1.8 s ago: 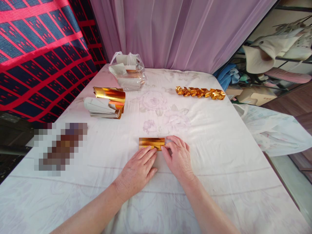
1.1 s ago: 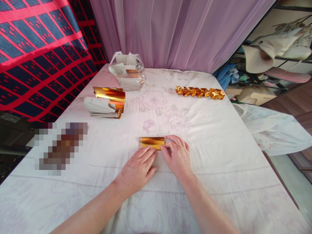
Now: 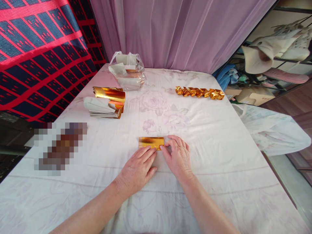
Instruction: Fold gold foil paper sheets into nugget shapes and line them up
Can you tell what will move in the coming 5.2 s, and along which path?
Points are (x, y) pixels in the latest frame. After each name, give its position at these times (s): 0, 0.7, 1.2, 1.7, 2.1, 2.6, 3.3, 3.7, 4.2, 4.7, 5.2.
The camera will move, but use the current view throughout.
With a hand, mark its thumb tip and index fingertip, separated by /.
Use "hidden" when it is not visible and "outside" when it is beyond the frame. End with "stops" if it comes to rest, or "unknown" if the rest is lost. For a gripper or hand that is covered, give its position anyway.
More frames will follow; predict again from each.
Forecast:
left hand: (157, 168)/(158, 154) (157, 168)/(158, 153) (157, 168)/(159, 152) (156, 168)/(158, 153) (154, 166)/(159, 152) (153, 164)/(158, 151) (147, 164)/(150, 151) (140, 165)/(143, 152) (139, 160)/(140, 147) (148, 163)/(149, 150) (141, 163)/(143, 150)
right hand: (163, 145)/(165, 147) (160, 149)/(157, 148) (159, 147)/(161, 148) (165, 147)/(162, 147) (169, 143)/(165, 139) (163, 144)/(161, 145) (163, 145)/(161, 146) (163, 145)/(161, 146) (163, 144)/(161, 146) (163, 144)/(161, 145) (166, 144)/(160, 142)

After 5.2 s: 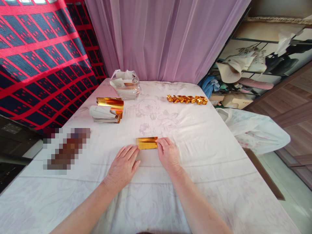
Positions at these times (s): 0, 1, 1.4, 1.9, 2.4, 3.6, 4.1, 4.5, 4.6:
gold foil paper sheet: (147, 143) (148, 143) (147, 143) (148, 145) (148, 146) (150, 150) stops
left hand: (138, 160)/(140, 150) (137, 157)/(139, 151) (132, 153)/(133, 141) (135, 149)/(137, 147) (136, 148)/(136, 149) (148, 164)/(150, 153) stops
right hand: (160, 143)/(155, 142) (161, 151)/(160, 141) (160, 147)/(157, 141) (161, 148)/(158, 144) (162, 147)/(158, 147) (159, 146)/(158, 148) (162, 145)/(160, 145) (154, 151)/(150, 153) (155, 152)/(151, 153)

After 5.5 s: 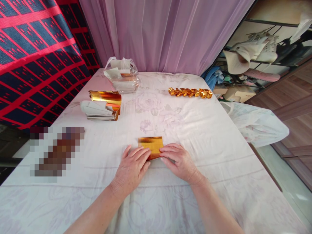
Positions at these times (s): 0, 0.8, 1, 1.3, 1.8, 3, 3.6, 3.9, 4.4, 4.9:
left hand: (149, 161)/(152, 153) (151, 164)/(158, 157) (157, 169)/(160, 158) (157, 170)/(159, 156) (158, 170)/(158, 155) stops
right hand: (162, 156)/(159, 157) (162, 150)/(160, 152) (161, 149)/(160, 152) (161, 149)/(160, 151) (162, 148)/(161, 148) (163, 151)/(158, 149) (163, 151)/(159, 149) unknown

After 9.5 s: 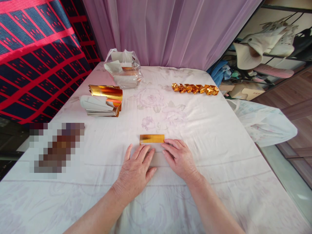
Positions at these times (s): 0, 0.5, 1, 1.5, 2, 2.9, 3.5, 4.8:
right hand: (165, 150)/(160, 145) (165, 150)/(160, 145) (165, 150)/(160, 145) (164, 149)/(160, 146) (159, 146)/(163, 147) (169, 147)/(166, 149) (162, 149)/(157, 149) (160, 149)/(157, 151)

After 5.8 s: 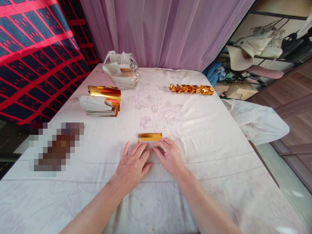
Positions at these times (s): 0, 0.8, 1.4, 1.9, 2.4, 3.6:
right hand: (155, 147)/(154, 149) (166, 151)/(155, 150) (156, 148)/(155, 148) (163, 149)/(154, 147) (165, 150)/(155, 149) (158, 147)/(154, 148)

